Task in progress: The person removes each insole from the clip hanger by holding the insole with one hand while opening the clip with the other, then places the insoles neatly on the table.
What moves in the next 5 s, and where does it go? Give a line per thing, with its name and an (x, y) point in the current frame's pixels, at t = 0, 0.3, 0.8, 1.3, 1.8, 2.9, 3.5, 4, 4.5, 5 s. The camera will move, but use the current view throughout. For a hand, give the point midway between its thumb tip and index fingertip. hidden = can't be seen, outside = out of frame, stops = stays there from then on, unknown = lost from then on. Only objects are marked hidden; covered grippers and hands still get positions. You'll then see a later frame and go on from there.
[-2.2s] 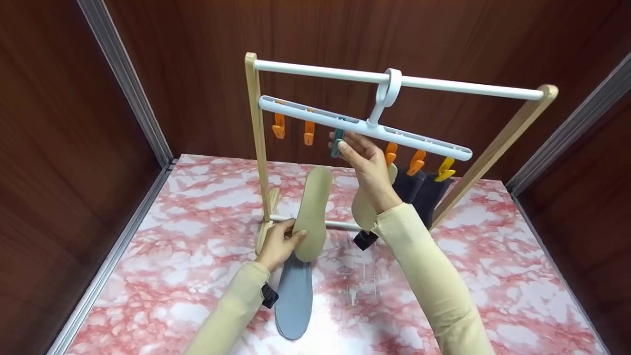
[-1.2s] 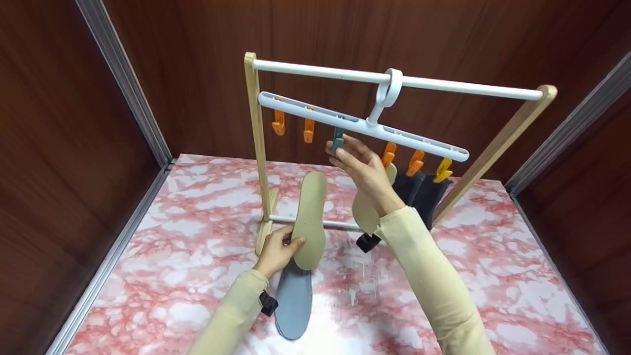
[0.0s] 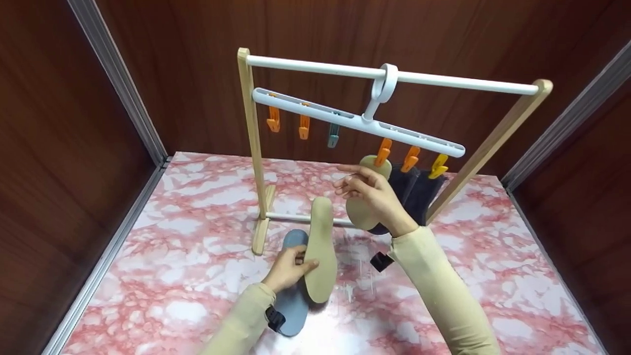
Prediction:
beige insole: (320, 250) (327, 262) (332, 277) (337, 282) stops
left hand: (322, 255) (328, 264) (335, 278) (339, 284) (335, 281) (333, 276) (338, 289) (345, 252) (347, 218) (353, 206)
right hand: (347, 169) (353, 172) (354, 177) (354, 180) (356, 182) (372, 178) (406, 176) (404, 166) (398, 162) (396, 162)

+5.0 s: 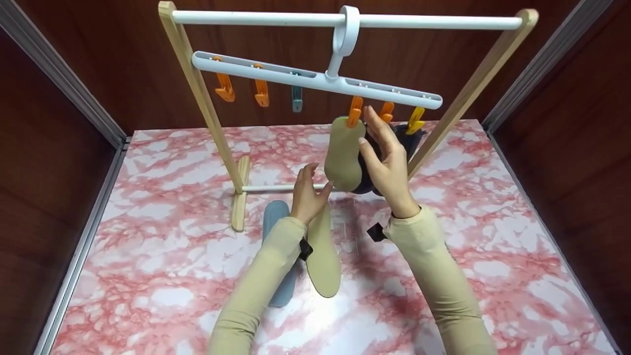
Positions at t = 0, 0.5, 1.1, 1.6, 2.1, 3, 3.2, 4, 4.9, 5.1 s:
beige insole: (343, 155) (343, 155) (339, 157) (337, 162) (340, 167) (339, 173) (337, 176) (333, 188) (321, 212) (320, 217)
left hand: (330, 171) (334, 165) (331, 168) (330, 179) (332, 184) (331, 189) (329, 192) (325, 206) (317, 227) (317, 231)
right hand: (369, 122) (368, 121) (366, 122) (364, 114) (361, 105) (357, 103) (357, 101) (356, 102) (355, 108) (354, 110)

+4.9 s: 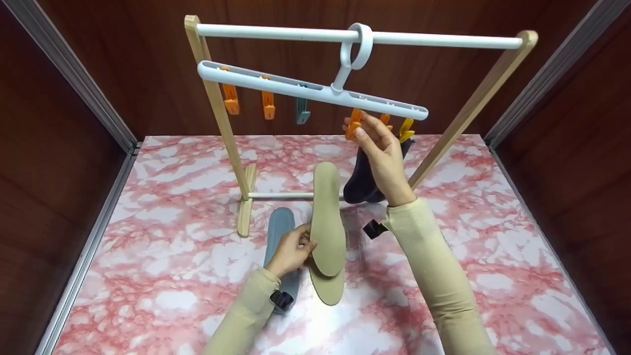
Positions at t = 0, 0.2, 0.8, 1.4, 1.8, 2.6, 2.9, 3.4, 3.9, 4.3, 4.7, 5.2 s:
beige insole: (327, 219) (326, 224) (326, 240) (328, 251) (327, 252) (330, 252) (329, 252) (335, 261) stops
black insole: (361, 177) (361, 177) (361, 177) (361, 177) (361, 177) (361, 177) (361, 177) (361, 177) (361, 177) (361, 177) (361, 177) (380, 166)
left hand: (322, 235) (321, 239) (322, 250) (321, 260) (320, 257) (319, 255) (316, 250) (317, 245) (328, 225) (340, 203) (352, 186) (361, 184)
right hand: (363, 120) (362, 122) (359, 127) (360, 130) (361, 131) (367, 135) (371, 136) (385, 137) (393, 135) (398, 134) stops

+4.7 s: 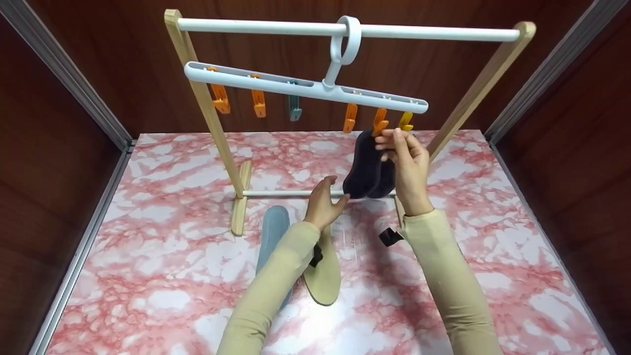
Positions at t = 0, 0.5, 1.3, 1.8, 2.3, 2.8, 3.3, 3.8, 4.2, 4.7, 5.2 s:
black insole: (363, 166) (364, 166) (366, 171) (367, 175) (366, 177) (365, 182) (365, 188) (362, 200) (363, 213) (361, 228) (364, 242)
left hand: (347, 184) (356, 181) (354, 189) (356, 194) (355, 197) (355, 201) (356, 205) (352, 221) (356, 233) (358, 246) (361, 259)
right hand: (395, 129) (396, 130) (405, 130) (398, 119) (396, 111) (391, 114) (393, 114) (394, 112) (396, 113) stops

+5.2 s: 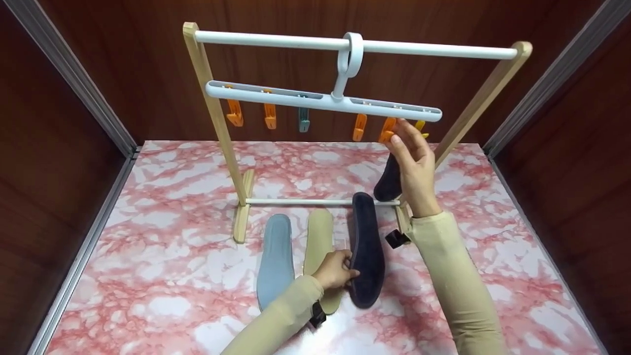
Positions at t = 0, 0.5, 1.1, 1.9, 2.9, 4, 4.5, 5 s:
black insole: (366, 250) (365, 257) (368, 260) (376, 264) stops
black insole: (388, 178) (388, 178) (388, 178) (388, 178) (388, 178) (401, 173) (404, 179) (406, 184)
left hand: (362, 268) (361, 273) (360, 268) (362, 248) (365, 203) (379, 196) (383, 197) (386, 201)
right hand: (401, 126) (395, 131) (399, 136) (418, 142) (431, 144) (435, 143) (433, 132) (436, 128)

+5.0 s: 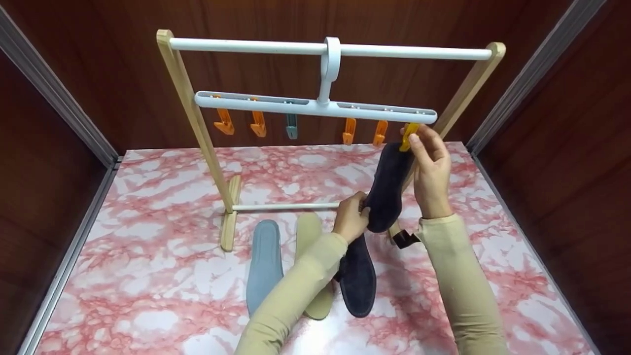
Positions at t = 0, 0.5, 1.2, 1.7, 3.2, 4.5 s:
black insole: (387, 187) (388, 195) (374, 214) (369, 229) (358, 263) (357, 263)
left hand: (374, 203) (373, 213) (367, 225) (363, 239) (355, 265) (340, 255)

